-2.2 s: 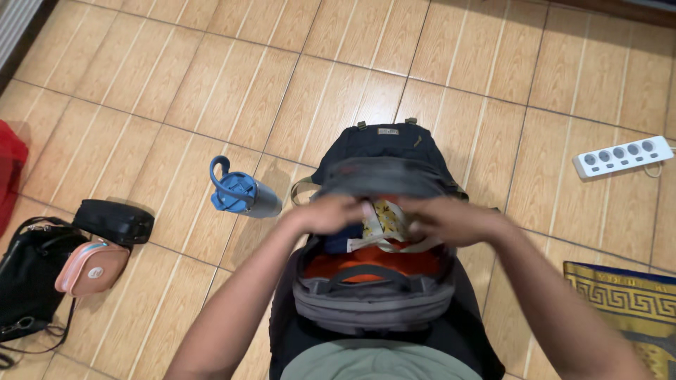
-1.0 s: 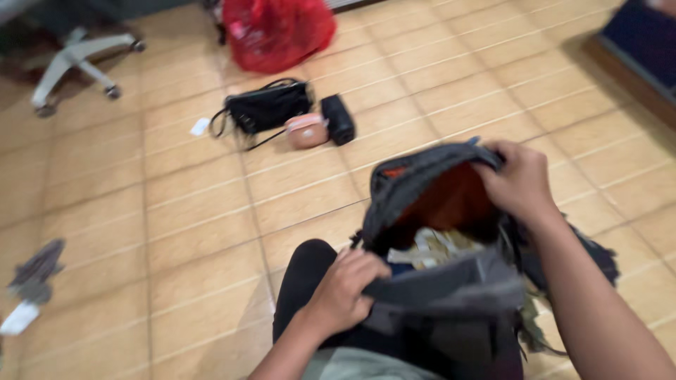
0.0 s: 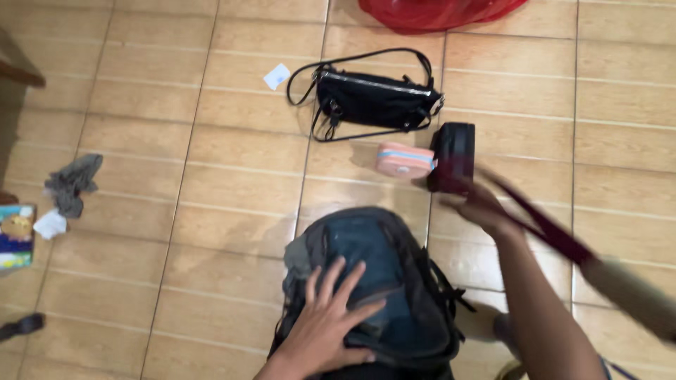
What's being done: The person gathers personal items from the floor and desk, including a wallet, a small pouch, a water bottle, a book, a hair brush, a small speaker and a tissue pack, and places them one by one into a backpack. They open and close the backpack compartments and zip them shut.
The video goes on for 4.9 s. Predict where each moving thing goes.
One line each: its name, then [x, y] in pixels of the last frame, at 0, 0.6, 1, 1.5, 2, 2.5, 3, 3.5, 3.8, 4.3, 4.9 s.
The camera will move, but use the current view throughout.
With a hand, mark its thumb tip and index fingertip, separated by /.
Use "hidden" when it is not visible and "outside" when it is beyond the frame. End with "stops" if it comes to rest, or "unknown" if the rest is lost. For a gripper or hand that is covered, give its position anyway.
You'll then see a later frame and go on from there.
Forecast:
gray and blue backpack with orange lining: [372, 296] [384, 295] [372, 311] [352, 360] [340, 355] [363, 293] [375, 263] [367, 265] [358, 287] [344, 315] [324, 345]
small black pouch: [454, 156] [492, 178] [512, 274] [327, 317] [325, 308] hidden hidden hidden hidden [327, 302] [327, 302]
pink pouch with blue zipper: [406, 160] [406, 160] [406, 160] [406, 160] [406, 160] [406, 160] [406, 160] [422, 166] [467, 191] [468, 278] [342, 310]
left hand: [365, 362]/[373, 313] [344, 294]/[360, 270] [323, 225]/[330, 203] [316, 288]/[325, 268] [317, 309]/[328, 293] [364, 273]/[358, 233] [376, 284]/[373, 251] [379, 345]/[393, 306] [375, 314]/[380, 296] [336, 227]/[341, 217] [348, 251]/[353, 237]
right hand: [440, 203]/[439, 183] [498, 196]/[516, 171] [547, 314]/[581, 261] [375, 321]/[343, 308] [345, 299]/[338, 280] [425, 280]/[415, 265] [402, 155]/[415, 121] [433, 174]/[442, 169] [484, 207]/[497, 199] [509, 299]/[511, 276] [369, 313]/[353, 293]

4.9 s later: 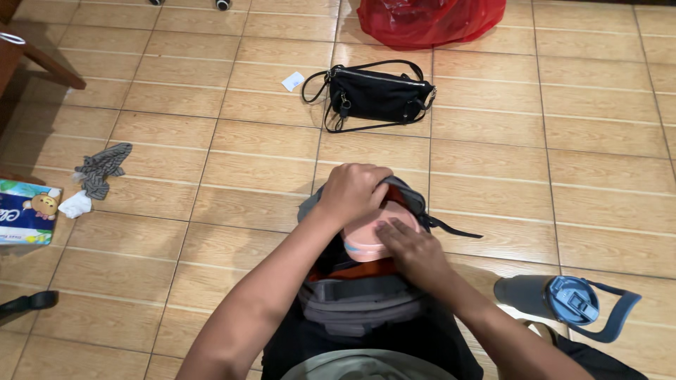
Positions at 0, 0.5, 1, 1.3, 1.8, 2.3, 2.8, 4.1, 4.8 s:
gray and blue backpack with orange lining: [364, 259] [369, 256] [370, 274] [374, 267] [370, 261] [368, 250] [371, 255] [365, 257] [374, 256]
pink pouch with blue zipper: [378, 232] [361, 300] [358, 305] hidden hidden hidden [363, 278] hidden hidden
left hand: [385, 185]/[389, 175] [388, 265]/[395, 254] [400, 267]/[403, 259] [385, 314]/[395, 304] [375, 332]/[379, 311] [380, 290]/[374, 270] [377, 240]/[372, 232] [409, 298]/[409, 291] [318, 283]/[312, 276]
right hand: [395, 246]/[383, 230] [364, 316]/[361, 293] [373, 304]/[356, 290] [379, 327]/[370, 312] [417, 316]/[414, 305] [417, 247]/[411, 232] [411, 238]/[406, 235] [419, 310]/[418, 303] [434, 284]/[433, 276]

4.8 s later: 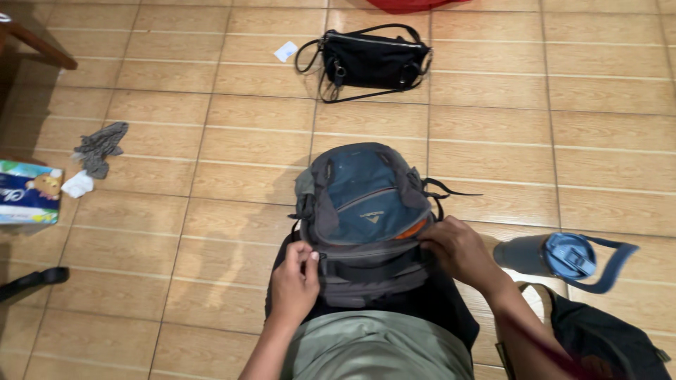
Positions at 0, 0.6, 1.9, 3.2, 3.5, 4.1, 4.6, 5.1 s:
blue water bottle with handle: [545, 255] [545, 255] [545, 255] [545, 255] [545, 255] [533, 224] [526, 207] [504, 184]
left hand: [311, 254]/[304, 248] [296, 245]/[295, 242] [309, 236]/[318, 218] [383, 209]/[376, 192] [345, 295]/[346, 258] [304, 237]/[314, 221] [353, 232]/[349, 223] [410, 181]/[411, 176]
right hand: [424, 246]/[423, 239] [320, 271]/[328, 270] [403, 189]/[399, 185] [401, 194]/[399, 187] [415, 231]/[412, 221] [561, 192]/[612, 189] [577, 186]/[591, 180] [550, 173]/[558, 161]

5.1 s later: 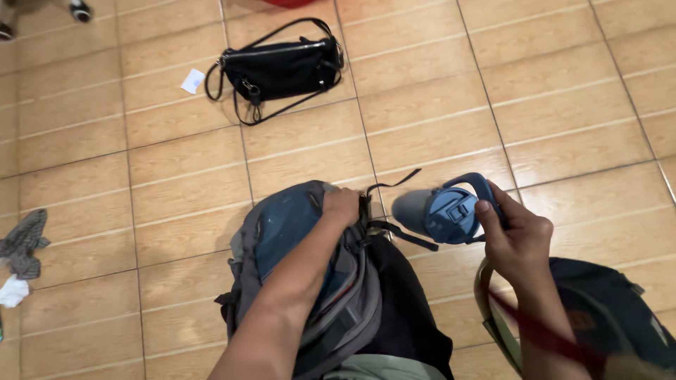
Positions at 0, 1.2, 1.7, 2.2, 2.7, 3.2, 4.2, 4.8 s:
gray and blue backpack with orange lining: [304, 269] [304, 330] outside hidden hidden hidden hidden hidden
blue water bottle with handle: [438, 213] [451, 262] [451, 262] [451, 262] hidden hidden hidden hidden
left hand: [354, 207]/[354, 200] outside/[294, 362] outside unknown
right hand: [482, 202]/[490, 183] outside/[315, 360] outside unknown

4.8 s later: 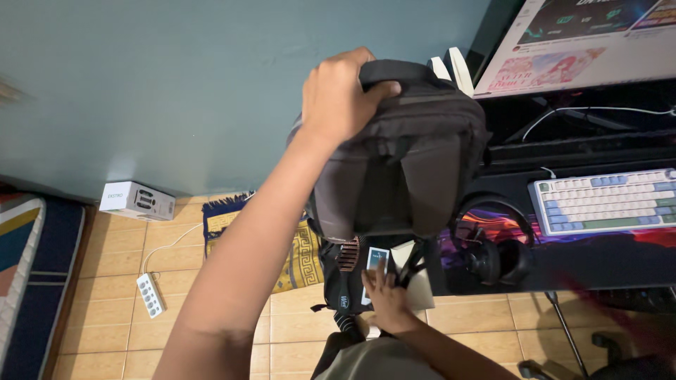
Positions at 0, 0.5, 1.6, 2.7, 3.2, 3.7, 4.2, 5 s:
gray and blue backpack with orange lining: [393, 158] [396, 166] [392, 250] [389, 255] [386, 255] [388, 258] [385, 257] [384, 261]
small box with sunset picture: [375, 270] [376, 250] [554, 161] [363, 169] [346, 153] hidden hidden hidden
left hand: [395, 88]/[369, 70] [402, 127]/[385, 101] [389, 332]/[396, 285] [367, 219]/[378, 204] [371, 208]/[381, 194] [374, 208]/[385, 196] [391, 216]/[397, 208] [420, 213]/[419, 207]
right hand: [372, 314]/[367, 272] [388, 293]/[380, 283] [574, 191]/[613, 165] [434, 269]/[413, 255] [409, 247]/[398, 213] [386, 203]/[388, 197] [429, 230]/[425, 215] [418, 230]/[417, 218]

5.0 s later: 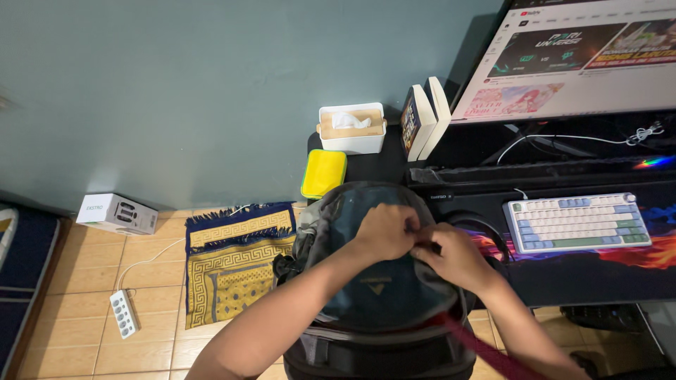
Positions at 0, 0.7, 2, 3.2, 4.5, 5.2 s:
gray and blue backpack with orange lining: [378, 283] [376, 289] [405, 169] [375, 255] [361, 261] [363, 267]
cream long wallet: hidden hidden [411, 287] [590, 233] [417, 244] [371, 230]
left hand: [415, 235]/[414, 228] [326, 257]/[322, 236] [362, 132]/[365, 98] [310, 317]/[317, 279] [337, 164]/[349, 156] [351, 167]/[365, 154]
right hand: [413, 252]/[412, 239] [423, 260]/[423, 251] [418, 317]/[438, 289] [651, 259]/[657, 243] [438, 299]/[439, 286] [385, 276]/[385, 244]

